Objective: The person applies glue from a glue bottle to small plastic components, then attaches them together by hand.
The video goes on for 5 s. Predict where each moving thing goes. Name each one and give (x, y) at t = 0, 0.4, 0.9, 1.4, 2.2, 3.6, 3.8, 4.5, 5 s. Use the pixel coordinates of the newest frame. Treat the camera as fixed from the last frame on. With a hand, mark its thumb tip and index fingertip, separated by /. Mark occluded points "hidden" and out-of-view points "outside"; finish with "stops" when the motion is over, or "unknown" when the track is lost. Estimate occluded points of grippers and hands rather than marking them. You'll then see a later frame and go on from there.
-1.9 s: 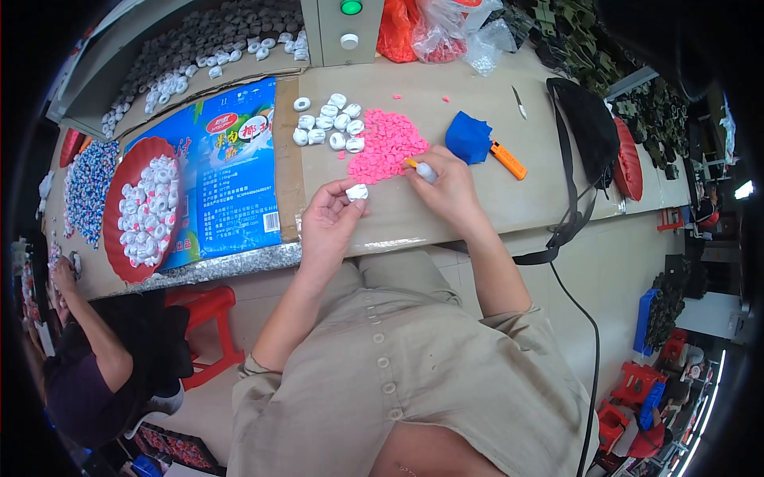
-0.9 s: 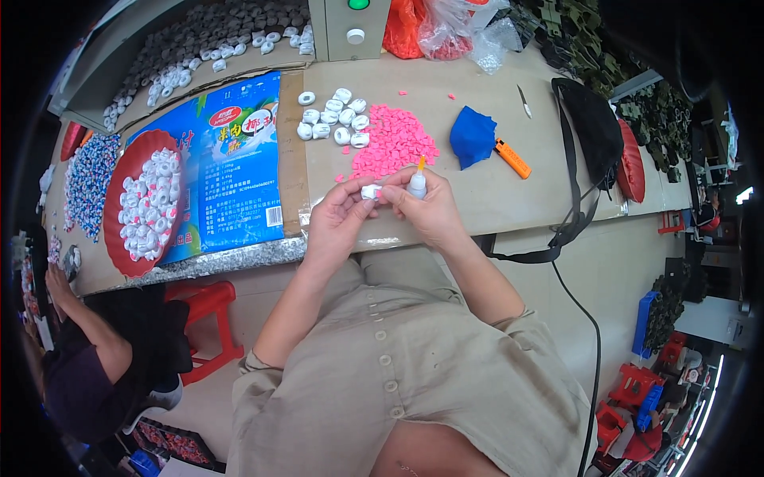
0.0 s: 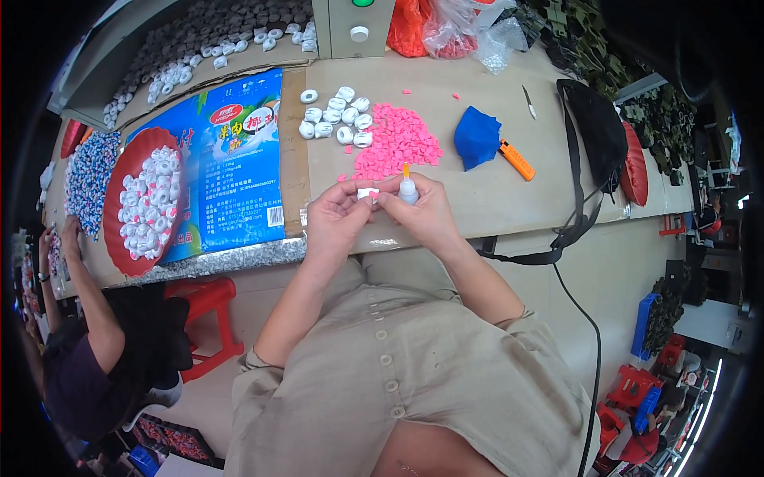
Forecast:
glue bottle with orange nozzle: (408, 190) (410, 191) (432, 158) (421, 174) (409, 187) (408, 189) (411, 188) (443, 169) (421, 190)
white plastic ring piece: (368, 194) (356, 198) (343, 203) (329, 207) (332, 211) (331, 212) (330, 212) (348, 179) (326, 202)
white plastic ring piece: (323, 130) (331, 145) (340, 165) (349, 186) (350, 188) (348, 188) (348, 188) (362, 155) (341, 176)
white plastic ring piece: (345, 135) (345, 135) (337, 137) (310, 141) stops
white plastic ring piece: (307, 130) (302, 131) (295, 131) (286, 135) stops
left hand: (371, 199)/(373, 185) (346, 156)/(348, 134) (337, 147)/(341, 129) (354, 195)/(351, 177) (355, 199)/(353, 180) (354, 199)/(351, 180) (353, 200)/(351, 180) (370, 163)/(363, 147) (345, 184)/(339, 169)
right hand: (382, 197)/(382, 192) (407, 181)/(402, 171) (437, 158)/(430, 145) (418, 175)/(423, 162) (401, 194)/(412, 177) (398, 194)/(413, 179) (402, 193)/(416, 176) (446, 159)/(435, 155) (402, 192)/(409, 185)

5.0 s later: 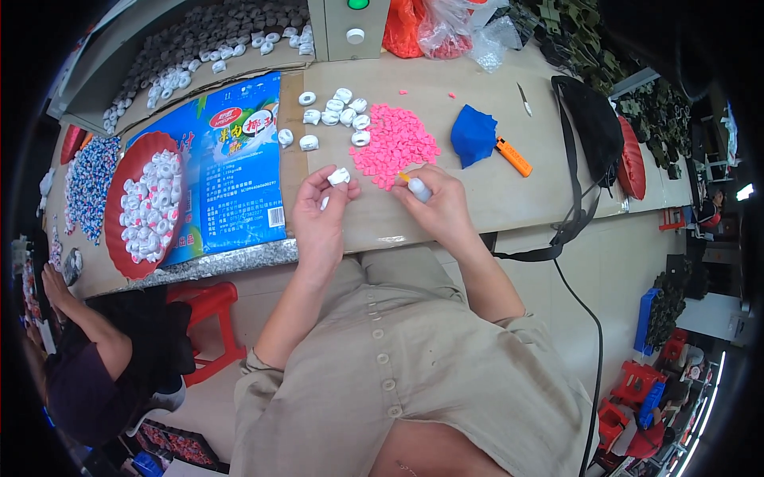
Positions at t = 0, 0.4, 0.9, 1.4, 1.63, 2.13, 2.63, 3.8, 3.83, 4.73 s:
glue bottle with orange nozzle: (419, 188) (405, 190) (419, 184) (409, 183) (407, 182) (402, 179) (398, 185) (433, 150) (431, 152) (421, 180)
white plastic ring piece: (325, 203) (327, 204) (337, 207) (344, 211) (343, 211) (340, 209) (340, 207) (330, 218) (332, 218) hidden
white plastic ring piece: (339, 176) (343, 178) (356, 182) (367, 189) (366, 191) (363, 190) (360, 193) (341, 200) stops
white plastic ring piece: (309, 142) (309, 142) (309, 142) (309, 142) (309, 142) (309, 142) (309, 142) (351, 177) (352, 177) (360, 186)
tiny pink plastic piece: hidden hidden hidden hidden hidden hidden (364, 194) (336, 203) (336, 205) hidden
left hand: (344, 184)/(337, 170) (348, 188)/(341, 171) (360, 193)/(356, 172) (368, 201)/(368, 179) (368, 204)/(370, 182) (367, 203)/(370, 182) (364, 196)/(367, 181) (349, 184)/(354, 168) (352, 185)/(355, 168) (371, 196)/(357, 179)
right hand: (400, 191)/(407, 184) (398, 194)/(400, 187) (398, 191)/(401, 184) (377, 191)/(379, 189) (379, 190)/(380, 185) (374, 191)/(377, 187) (375, 193)/(373, 188) (446, 148)/(435, 140) (444, 148)/(434, 141) (415, 187)/(425, 171)

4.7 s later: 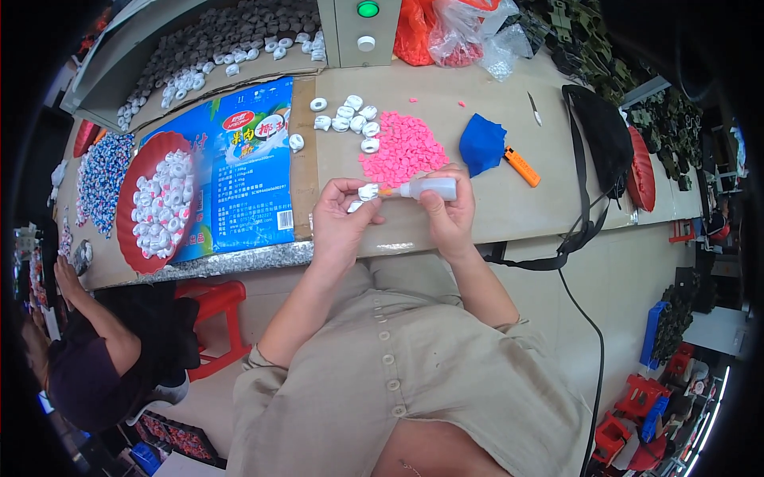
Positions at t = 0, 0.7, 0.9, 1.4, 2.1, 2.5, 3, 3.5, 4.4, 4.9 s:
glue bottle with orange nozzle: (429, 188) (425, 191) (425, 192) (428, 192) (444, 183) (436, 184) (404, 194) (405, 195) (417, 194) (410, 194)
left hand: (380, 202)/(366, 185) (380, 203)/(367, 187) (380, 202)/(367, 185) (379, 200)/(364, 186) (379, 201)/(365, 183) (372, 206)/(362, 184) (362, 207)/(357, 180) (365, 206)/(362, 182) (377, 213)/(376, 186) (376, 215)/(378, 192)
right hand: (423, 195)/(433, 180) (416, 197)/(431, 182) (413, 201)/(430, 185) (416, 198)/(433, 183) (433, 190)/(445, 175) (430, 190)/(437, 172) (395, 197)/(403, 192) (398, 198)/(400, 188) (387, 202)/(389, 198) (382, 202)/(384, 199)

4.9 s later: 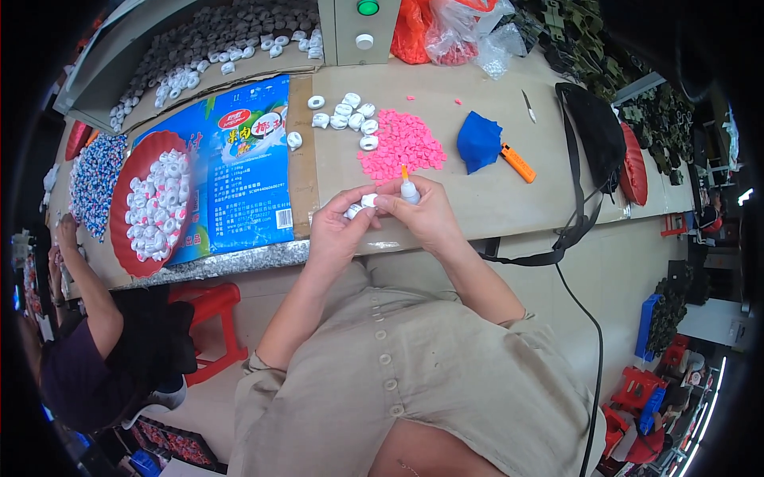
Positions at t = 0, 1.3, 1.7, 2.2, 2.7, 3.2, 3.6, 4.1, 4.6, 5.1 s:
glue bottle with orange nozzle: (409, 191) (404, 206) (407, 189) (410, 188) (413, 190) (412, 193) (409, 193) (412, 200) (404, 204) (409, 195)
left hand: (375, 213)/(376, 190) (371, 212)/(376, 194) (364, 201)/(375, 190) (374, 208)/(374, 186) (371, 210)/(379, 186) (372, 215)/(379, 188) (372, 213)/(380, 188) (374, 210)/(376, 186) (369, 208)/(376, 193) (158, 189)/(154, 183)
right hand: (381, 199)/(383, 196) (381, 208)/(380, 204) (381, 195)/(381, 196) (385, 198)/(385, 197) (388, 202)/(390, 203) (385, 207)/(387, 208) (384, 206)/(386, 207) (384, 204)/(382, 198) (375, 210)/(374, 202) (408, 188)/(401, 176)

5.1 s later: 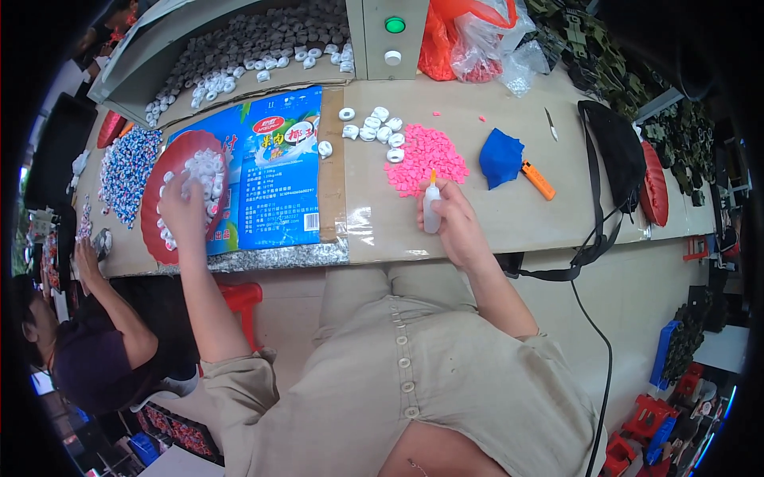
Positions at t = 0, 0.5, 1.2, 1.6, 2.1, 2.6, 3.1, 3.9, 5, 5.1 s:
glue bottle with orange nozzle: (432, 207) (460, 190) (460, 194) (457, 202) (454, 203) (453, 204) (455, 205) (477, 188) (456, 199) (445, 202)
white plastic ring piece: (325, 148) (353, 169) (396, 202) (396, 202) (397, 203) (398, 203) (397, 203) (391, 201) (370, 194) (369, 194)
left hand: (193, 184)/(189, 177) (321, 164)/(333, 147) (402, 212)/(396, 196) (402, 212)/(398, 196) (402, 212)/(398, 198) (402, 212)/(398, 200) (400, 213)/(396, 199) (397, 209)/(391, 195) (372, 205)/(367, 187) (372, 204)/(368, 187)
right hand: (431, 201)/(425, 189) (471, 187)/(461, 176) (463, 196)/(465, 183) (455, 207)/(459, 192) (450, 209)/(457, 194) (446, 208)/(457, 194) (446, 209)/(459, 195) (471, 195)/(479, 181) (428, 196)/(434, 185) (422, 198)/(426, 189)

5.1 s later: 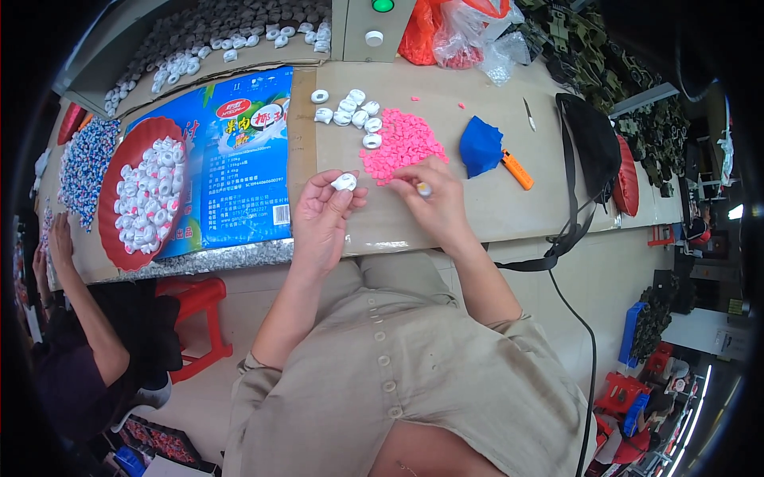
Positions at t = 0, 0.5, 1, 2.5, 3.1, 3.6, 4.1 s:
glue bottle with orange nozzle: (424, 190) (424, 189) (421, 197) (437, 184) (438, 182) (429, 195) (427, 195)
white plastic ring piece: (344, 182) (364, 189) (374, 194) hidden (344, 204) stops
white plastic ring piece: (371, 141) (371, 141) (371, 141) (368, 139) (363, 190) (368, 192) (369, 193)
tiny pink plastic piece: (395, 183) (380, 185) (380, 198) hidden hidden hidden hidden
left hand: (347, 193)/(342, 174) (366, 199)/(365, 178) (376, 204)/(378, 183) (377, 142)/(362, 134) (371, 200)/(367, 182) stops
right hand: (399, 185)/(403, 176) (390, 189)/(390, 183) (389, 196)/(388, 191) (442, 178)/(434, 156) (435, 186)/(442, 171) (418, 202)/(431, 187) (416, 202)/(429, 188)

